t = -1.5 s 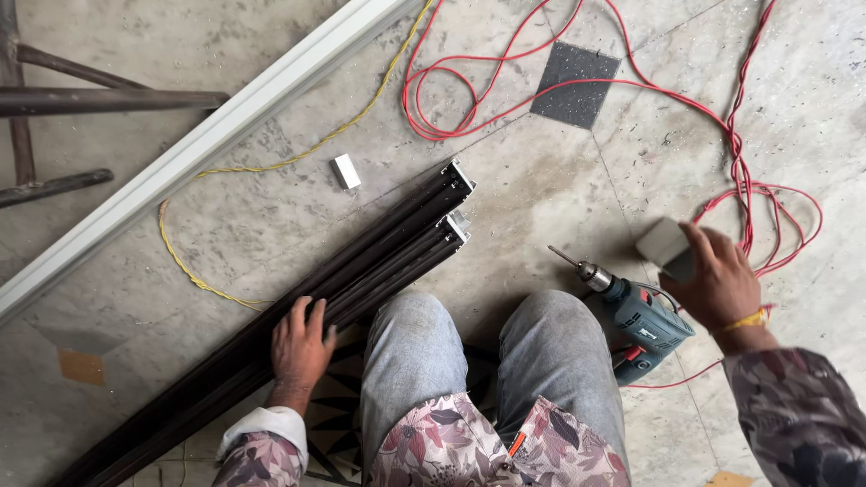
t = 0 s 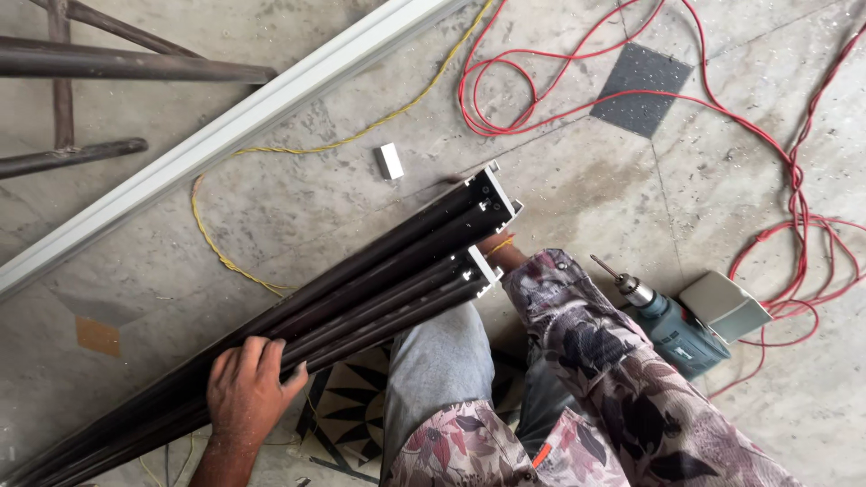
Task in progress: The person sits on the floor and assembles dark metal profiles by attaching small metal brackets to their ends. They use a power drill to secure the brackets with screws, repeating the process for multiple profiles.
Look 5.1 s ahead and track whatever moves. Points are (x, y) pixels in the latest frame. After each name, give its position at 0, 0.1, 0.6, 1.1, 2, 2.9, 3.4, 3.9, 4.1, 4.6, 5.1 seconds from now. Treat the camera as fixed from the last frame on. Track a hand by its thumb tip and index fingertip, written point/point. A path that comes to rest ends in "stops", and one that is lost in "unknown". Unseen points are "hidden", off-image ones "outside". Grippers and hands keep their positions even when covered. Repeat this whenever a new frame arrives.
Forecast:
pair of long dark metal profiles: (277, 349) (270, 352) (295, 367) (552, 210) (594, 215) (564, 186) (470, 214) (513, 199) (534, 193) (642, 190) (589, 194)
small silver metal bracket: (390, 161) (390, 161) (369, 131) (333, 109) stops
small silver metal bracket: hidden hidden (390, 159) (358, 123) stops
left hand: (298, 366)/(276, 344) (294, 372)/(272, 350) (282, 411)/(262, 380) (544, 258)/(537, 250) (387, 279)/(366, 249) (527, 221)/(525, 199) (405, 285)/(387, 267) (408, 281)/(403, 280) (394, 294)/(375, 274) (438, 291)/(431, 268) (469, 257)/(464, 247)
right hand: (435, 228)/(434, 215) (433, 228)/(432, 210) (402, 192)/(401, 152) (455, 348)/(438, 313) (862, 130)/(821, 116) (697, 189)/(701, 189) (689, 170)/(695, 174) unknown

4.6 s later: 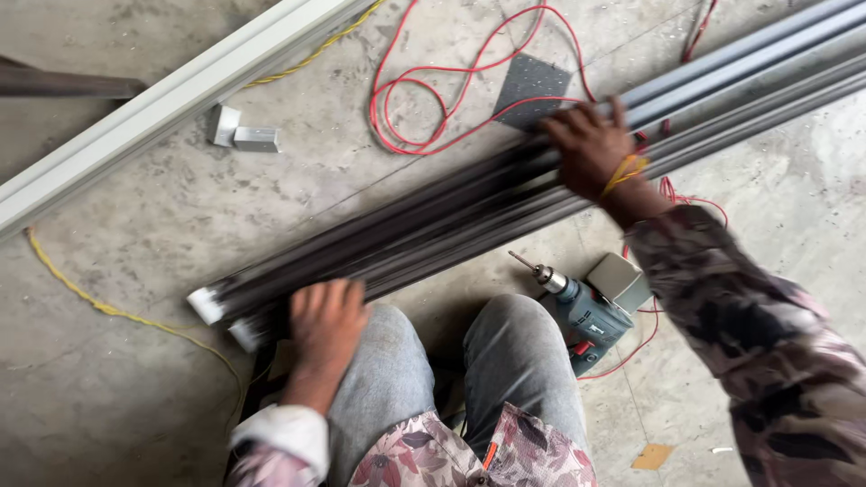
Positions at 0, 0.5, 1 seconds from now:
pair of long dark metal profiles: (541, 187) (497, 194) (577, 166)
left hand: (364, 306)/(353, 283) (391, 267)/(385, 258) (349, 298)/(336, 293)
right hand: (570, 153)/(547, 126) (505, 221)/(503, 182) (470, 263)/(464, 227)

